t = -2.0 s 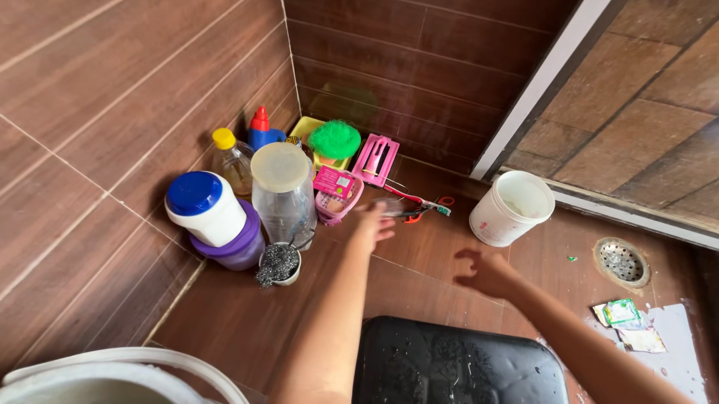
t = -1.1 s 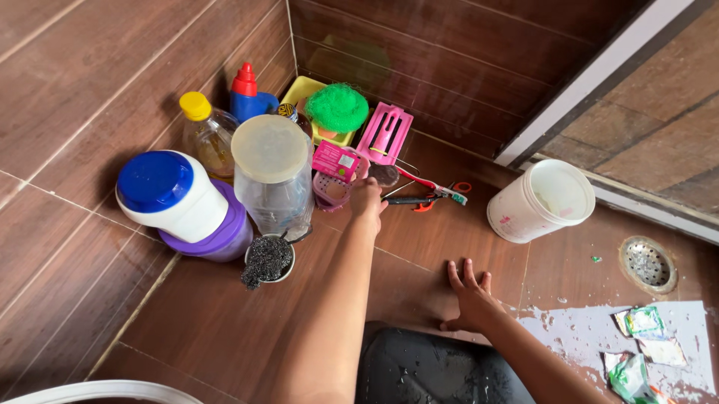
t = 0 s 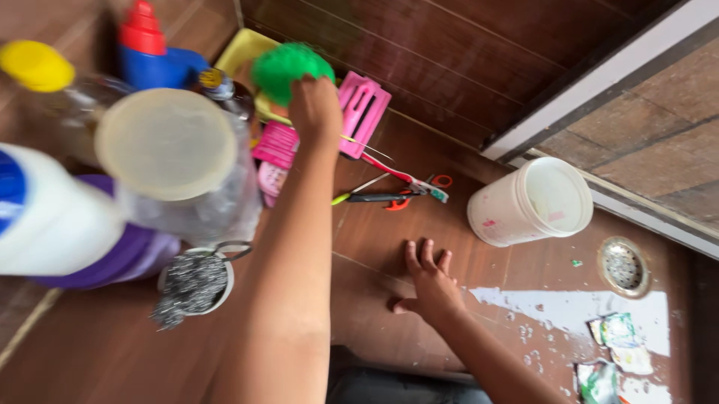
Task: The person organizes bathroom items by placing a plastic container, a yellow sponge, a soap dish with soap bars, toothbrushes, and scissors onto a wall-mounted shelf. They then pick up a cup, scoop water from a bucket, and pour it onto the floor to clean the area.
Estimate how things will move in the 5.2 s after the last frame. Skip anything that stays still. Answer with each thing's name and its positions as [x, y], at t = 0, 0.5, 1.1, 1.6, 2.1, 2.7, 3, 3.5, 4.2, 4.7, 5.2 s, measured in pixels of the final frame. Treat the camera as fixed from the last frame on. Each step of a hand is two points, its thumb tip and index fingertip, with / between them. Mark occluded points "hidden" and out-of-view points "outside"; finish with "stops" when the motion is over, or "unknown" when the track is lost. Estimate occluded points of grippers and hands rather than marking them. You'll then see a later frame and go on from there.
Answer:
red and white toothbrush: [404, 177] [404, 177] [423, 203] [425, 191] [449, 160] [530, 235] hidden hidden hidden hidden hidden
black razor: [380, 198] [380, 198] [413, 212] [411, 203] [435, 185] [501, 229] hidden hidden hidden hidden hidden
orange-handled scissors: [419, 192] [419, 192] [432, 196] [437, 205] [462, 252] [552, 190] hidden hidden hidden hidden hidden
wire tongue cleaner with neon handles: [362, 186] [362, 186] [347, 199] [340, 214] [361, 279] [596, 403] hidden hidden hidden hidden hidden
left hand: [327, 89]/[327, 91] [367, 111]/[374, 99] [399, 209]/[398, 200] [403, 216]/[395, 205] [463, 211]/[452, 202] [633, 228]/[601, 214] unknown
right hand: [398, 315]/[409, 243] [401, 324]/[405, 246] [398, 325]/[404, 247] [446, 303]/[458, 260] [485, 261]/[461, 275] [614, 212]/[601, 199] unknown

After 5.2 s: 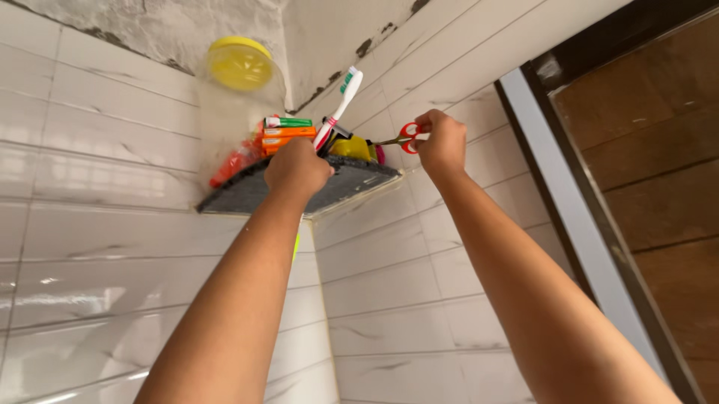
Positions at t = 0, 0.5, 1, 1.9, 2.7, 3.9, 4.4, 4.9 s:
red and white toothbrush: [329, 123] [321, 123] [315, 113] [327, 114] [317, 113] [108, 145] hidden hidden
black razor: [330, 135] [337, 133] [333, 123] [420, 95] hidden hidden hidden hidden
wire tongue cleaner with neon handles: [297, 238] [323, 221] [324, 213] [314, 220] [322, 204] [115, 360] [60, 335] [13, 314]
left hand: [332, 170]/[316, 157] [346, 166]/[343, 140] [342, 156]/[346, 130] [353, 144]/[340, 142] [346, 137]/[342, 129] [102, 272]/[115, 249] [33, 287]/[48, 263] outside
right hand: [418, 144]/[420, 121] [379, 139]/[375, 136] [381, 92]/[370, 92] [438, 81]/[443, 58] [378, 141]/[373, 141] [117, 122]/[102, 96] [98, 166]/[93, 156] [97, 228]/[86, 224]

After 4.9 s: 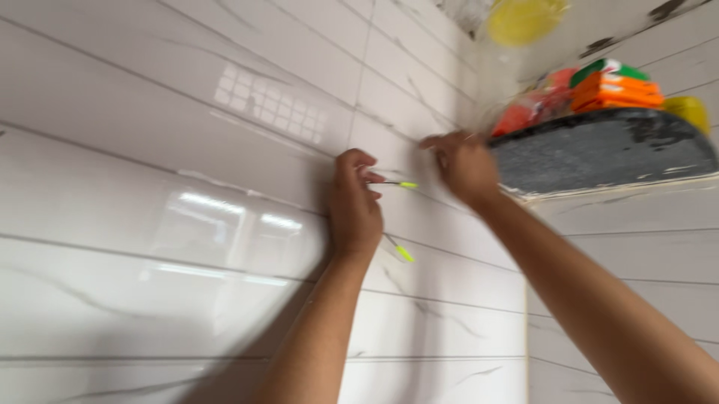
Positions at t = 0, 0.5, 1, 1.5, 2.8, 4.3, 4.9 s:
wire tongue cleaner with neon handles: [390, 213] [381, 254] [417, 120] hidden hidden hidden hidden
left hand: [362, 189]/[371, 160] [353, 163]/[359, 151] [388, 175]/[360, 137] [396, 174]/[379, 147] outside/[450, 389] unknown
right hand: [431, 160]/[421, 154] [374, 235]/[365, 193] [405, 126]/[407, 91] [442, 128]/[462, 114] outside unknown

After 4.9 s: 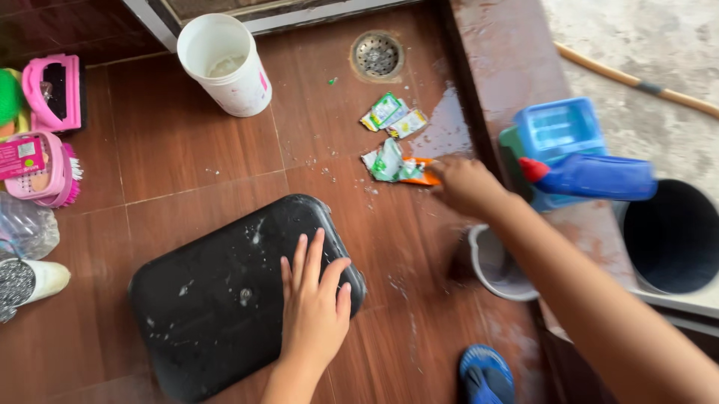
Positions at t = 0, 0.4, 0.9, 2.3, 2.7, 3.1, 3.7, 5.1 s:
torn orange and green packet: [400, 167] [400, 167] [418, 175] [552, 135] [560, 131] stops
green and white sachets: [393, 116] [393, 116] [393, 116] [393, 116] [393, 116] [385, 131] [402, 154] [532, 108]
left hand: [346, 287]/[345, 265] [347, 226]/[346, 205] [352, 227]/[350, 209] [333, 212]/[337, 200] [333, 213]/[340, 200] [335, 214]/[341, 202] [332, 213]/[337, 200] [331, 209]/[334, 197]
right hand: [436, 197]/[433, 175] [454, 188]/[441, 165] [429, 152]/[427, 153] [563, 121]/[540, 111] [411, 136]/[382, 120] [406, 147]/[379, 117] [406, 140]/[406, 136] [533, 120]/[520, 99]

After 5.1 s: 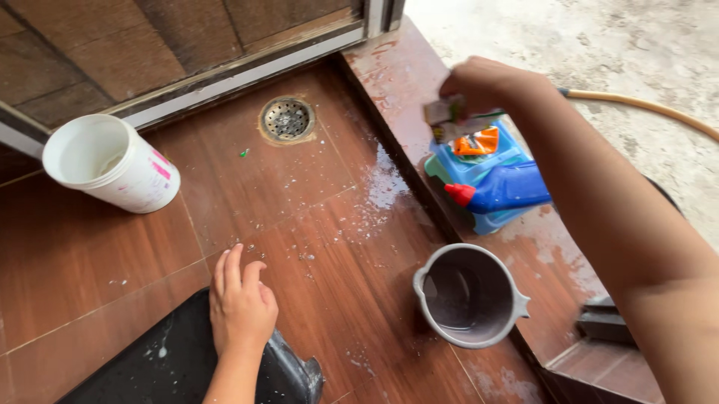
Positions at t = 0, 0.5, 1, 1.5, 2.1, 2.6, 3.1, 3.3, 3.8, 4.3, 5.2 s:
green and white sachets: [455, 118] [526, 132] stops
black plastic stool: [185, 361] [185, 361] [185, 361] [185, 361] outside outside outside stops
gray plastic mug: [467, 295] [467, 295] [467, 295] [467, 295] [467, 295] [474, 324] outside outside outside outside hidden
left hand: [258, 284]/[259, 269] [260, 294]/[256, 279] [268, 295]/[263, 283] [260, 295]/[259, 285] outside outside outside outside outside outside unknown
right hand: [459, 129]/[440, 111] [344, 154]/[323, 134] [266, 173]/[255, 172] [298, 190]/[296, 188] [506, 328]/[481, 262] [505, 352]/[496, 310] outside outside outside outside unknown

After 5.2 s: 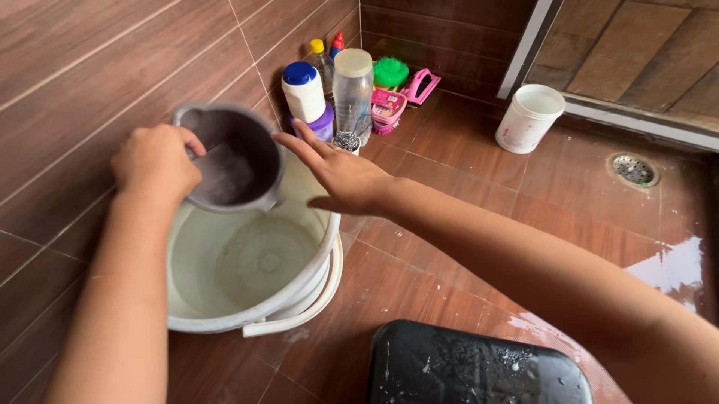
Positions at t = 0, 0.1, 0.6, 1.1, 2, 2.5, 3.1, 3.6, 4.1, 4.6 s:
black plastic stool: [477, 368] [477, 368] [477, 368] [477, 368] [477, 368] [477, 368] [495, 368] [504, 373] [524, 380] [550, 373]
gray plastic mug: [228, 157] [218, 194] [275, 245] [289, 142] [473, 211] [498, 201] [471, 195] [481, 246] [459, 242] [468, 249]
left hand: [189, 171]/[199, 156] [193, 171]/[193, 168] [259, 235]/[273, 223] [250, 152]/[223, 96] [452, 191]/[463, 164] [468, 195]/[476, 163] [452, 193]/[447, 182] [466, 218]/[477, 204] [440, 235]/[440, 216] [451, 256]/[452, 241]
right hand: [312, 208]/[278, 136] [335, 219]/[302, 146] [481, 244]/[457, 178] [498, 243]/[486, 212] [481, 233]/[482, 229] [548, 289]/[544, 272] [553, 302]/[562, 282] [516, 339]/[527, 303] outside/[507, 362] outside

